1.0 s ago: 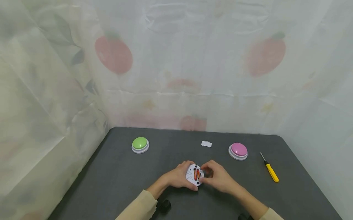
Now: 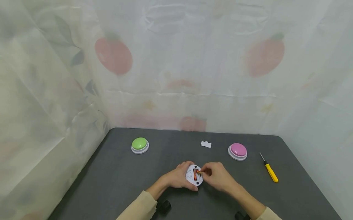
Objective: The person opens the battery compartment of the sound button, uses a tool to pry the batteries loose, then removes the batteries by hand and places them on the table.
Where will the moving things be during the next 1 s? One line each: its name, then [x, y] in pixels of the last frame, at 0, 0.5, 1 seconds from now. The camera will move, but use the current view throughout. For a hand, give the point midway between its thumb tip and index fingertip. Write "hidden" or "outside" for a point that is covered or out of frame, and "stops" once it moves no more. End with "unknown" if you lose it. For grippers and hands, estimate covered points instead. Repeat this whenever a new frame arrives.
orange battery: [199, 172] [205, 165] [206, 150]
right hand: [198, 175] [204, 165] [206, 151]

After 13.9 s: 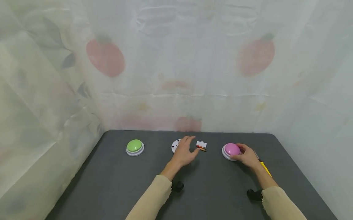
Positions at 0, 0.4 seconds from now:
left hand: [194, 143] [207, 145]

